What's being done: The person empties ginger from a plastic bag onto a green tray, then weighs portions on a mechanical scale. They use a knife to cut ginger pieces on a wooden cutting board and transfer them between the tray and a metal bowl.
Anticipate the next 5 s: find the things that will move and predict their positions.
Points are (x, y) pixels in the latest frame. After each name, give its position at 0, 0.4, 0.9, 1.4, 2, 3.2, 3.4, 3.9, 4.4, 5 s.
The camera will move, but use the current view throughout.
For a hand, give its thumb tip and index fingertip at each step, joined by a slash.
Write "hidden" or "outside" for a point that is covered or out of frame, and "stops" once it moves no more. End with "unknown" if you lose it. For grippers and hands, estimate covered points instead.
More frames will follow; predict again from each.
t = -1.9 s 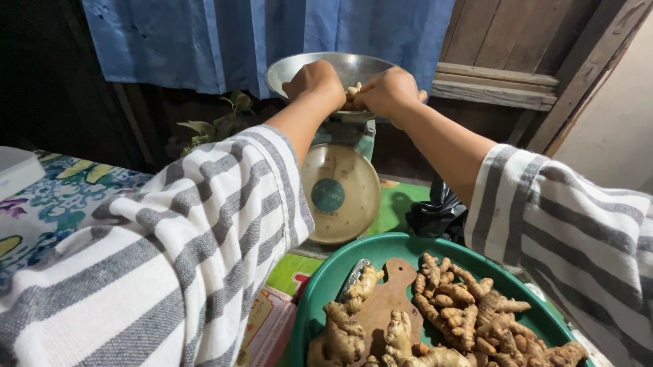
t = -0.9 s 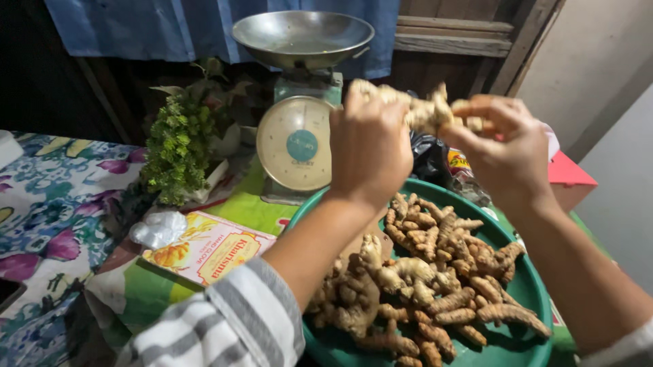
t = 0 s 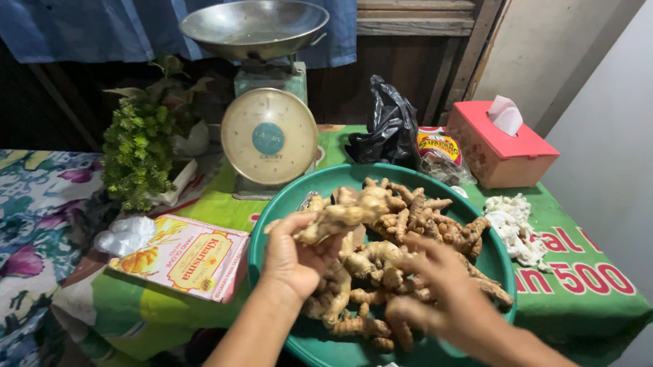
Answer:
large knobby ginger root: (332, 217) (323, 232) (325, 230) (328, 224) (280, 213) (309, 240) (315, 239) (307, 236) (288, 235) (298, 231)
wooden cutting board: (356, 234) (356, 234) (356, 234) (356, 234) (356, 234) (356, 234) (336, 274) (339, 250) (385, 220) (305, 254)
pale ginger piece: (377, 260) (375, 237) (368, 178) (357, 170) hidden hidden hidden hidden hidden hidden
left hand: (308, 216)/(316, 214) (289, 231)/(302, 226) (288, 232)/(303, 227) (288, 227)/(303, 221) (244, 217)/(259, 208) (276, 232)/(290, 222) (282, 231)/(294, 220) (275, 217)/(286, 211) (265, 211)/(272, 207) (285, 203)/(282, 196)
right hand: (392, 307)/(390, 255) (393, 290)/(380, 263) (382, 207)/(368, 191) (382, 200)/(359, 180) (342, 342)/(319, 266) (367, 262)/(367, 244) (343, 281)/(352, 266) (348, 257)/(348, 254) (403, 208)/(400, 211) (342, 266)/(334, 266)

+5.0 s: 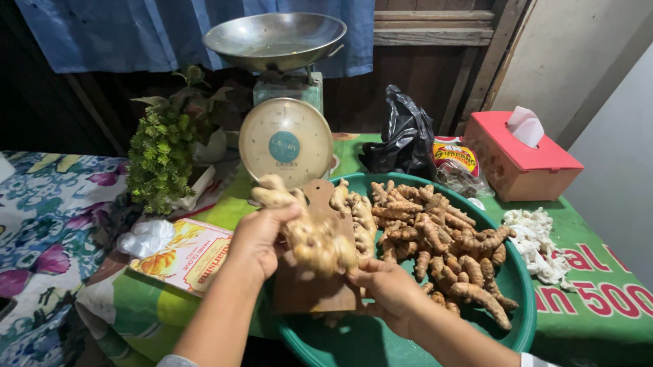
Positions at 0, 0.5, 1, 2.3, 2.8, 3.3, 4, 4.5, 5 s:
large knobby ginger root: (309, 236) (312, 255) (269, 239) (264, 247) (307, 254) (310, 257) (310, 246) stops
wooden cutting board: (316, 260) (310, 262) (274, 252) (260, 255) (302, 257) (309, 266) (316, 260) stops
steel knife: hidden hidden (318, 216) hidden (386, 286) (370, 300) (379, 266) stops
knobby brown ginger cluster: hidden hidden hidden hidden hidden hidden (466, 268) (461, 292) (490, 259)
left hand: (297, 208)/(294, 201) (307, 229)/(280, 215) (255, 203)/(272, 209) (254, 208)/(262, 214) (297, 213)/(301, 218) (291, 227)/(277, 220) (416, 272)/(410, 257) (443, 337)/(427, 285) (425, 314)/(413, 291)
right hand: (353, 273)/(344, 273) (347, 288)/(331, 276) (325, 225)/(315, 238) (329, 170)/(309, 166) (396, 300)/(393, 291) (379, 327)/(373, 300) (442, 285)/(452, 249) (450, 315)/(449, 272) (469, 273)/(470, 261)

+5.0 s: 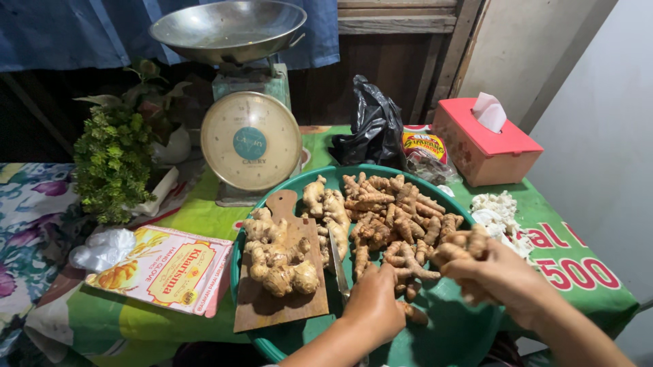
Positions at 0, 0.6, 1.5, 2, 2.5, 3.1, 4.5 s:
handful of brown ginger roots: hidden (406, 291) (386, 302) (359, 255) (345, 236) (344, 236) (348, 173)
knobby brown ginger cluster: (464, 250) (437, 249) (469, 257) (469, 257) (469, 257) (469, 257) hidden
left hand: (404, 307)/(391, 285) (408, 336)/(416, 320) (367, 248)/(397, 266) (331, 217)/(354, 220) (318, 201)/(342, 199) (314, 201)/(338, 199) (317, 120)/(335, 141)
right hand: (444, 265)/(445, 252) (420, 275)/(416, 250) (384, 259)/(381, 239) (411, 303)/(398, 257) (395, 286)/(389, 272) (376, 313)/(359, 300) (347, 131)/(329, 141)

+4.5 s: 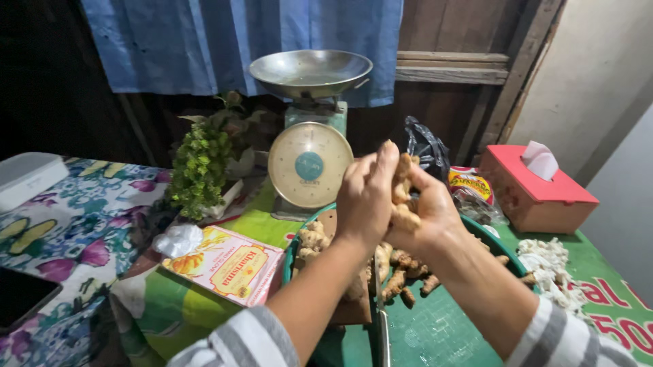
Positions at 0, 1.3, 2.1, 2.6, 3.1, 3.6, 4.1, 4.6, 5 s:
handful of brown ginger roots: (403, 194) (320, 35) (318, 74) (320, 80) (318, 89) (315, 82) (308, 80) stops
left hand: (386, 145)/(395, 165) (298, 3)/(304, 19) (289, 25)/(305, 56) (288, 16)/(290, 47) (306, 47)/(303, 56) (309, 52)/(317, 65) (320, 30)/(316, 44) (332, 179)/(330, 189) (337, 251)/(338, 233)
right hand: (405, 159)/(388, 166) (329, 22)/(316, 21) (335, 28)/(332, 62) (345, 19)/(344, 42) (326, 80)/(315, 85) (323, 92)/(330, 95) (321, 66)/(320, 70) (360, 205)/(344, 195) (338, 270)/(332, 253)

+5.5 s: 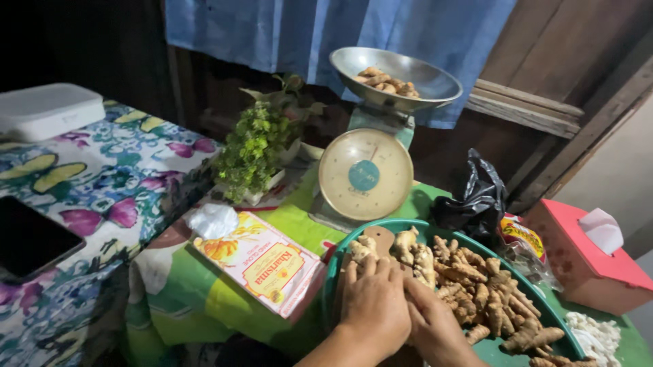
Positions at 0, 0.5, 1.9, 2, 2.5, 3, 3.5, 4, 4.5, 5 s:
metal scale bowl: (396, 79) (396, 79) (397, 76) (398, 76) (434, 75) (512, 228) (531, 302) (537, 303) (525, 309) (491, 259)
handful of brown ginger roots: (388, 84) (388, 84) (390, 85) (391, 87) (420, 85) (486, 239) (496, 311) (496, 318) (492, 338) (469, 295)
long branched brown ginger piece: hidden hidden hidden hidden hidden (525, 239) (537, 305) (542, 315) (529, 329) (514, 274)
curved brown ginger piece: hidden hidden hidden hidden hidden hidden (514, 321) (514, 331) (507, 349) (500, 305)
left hand: (403, 292)/(395, 267) (403, 296)/(395, 275) (379, 84)/(359, 82) (380, 89)/(357, 82) (420, 95)/(374, 74) (443, 188)/(455, 200) (446, 253)/(474, 273) (454, 266)/(472, 288) (448, 277)/(455, 289) (425, 244)/(431, 254)
right hand: (400, 299)/(393, 277) (409, 298)/(402, 276) (432, 94)/(417, 106) (427, 96)/(415, 101) (469, 112)/(462, 113) (562, 304)/(543, 292) outside/(573, 364) outside outside (523, 297)/(516, 252)

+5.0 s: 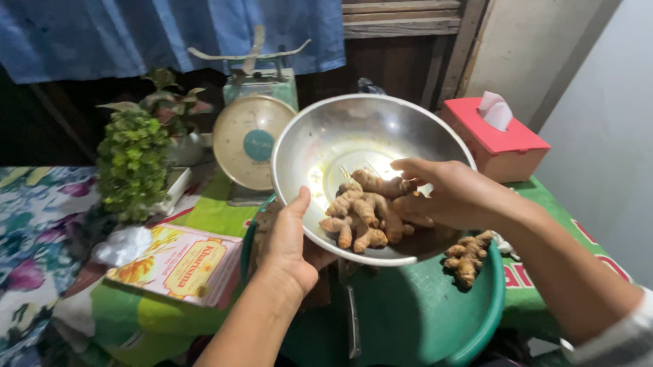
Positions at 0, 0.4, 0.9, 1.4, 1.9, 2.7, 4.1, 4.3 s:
metal scale bowl: (373, 178) (332, 173) (330, 180) (308, 178) (296, 177) (316, 184) (313, 181) (300, 175)
handful of brown ginger roots: (362, 217) (328, 214) (328, 220) (307, 219) (299, 218) (314, 225) (301, 221) (290, 218)
long branched brown ginger piece: (388, 185) (346, 171) (371, 148) (423, 177) (416, 301) (413, 308) stops
curved brown ginger piece: (389, 216) (352, 210) (354, 216) (334, 214) (325, 211) (342, 221) (437, 181) (445, 213)
left hand: (305, 188)/(324, 194) (264, 187)/(285, 192) (266, 194)/(286, 200) (246, 196)/(264, 197) (238, 198)/(252, 198) (256, 205)/(270, 205) (253, 202)/(269, 202) (242, 200)/(257, 199)
right hand: (400, 202)/(392, 164) (364, 181)/(358, 156) (386, 154)/(378, 138) (443, 186)/(422, 172) (419, 300)/(412, 285) (462, 252)/(439, 240) (452, 184)/(434, 168) (461, 217)/(442, 206)

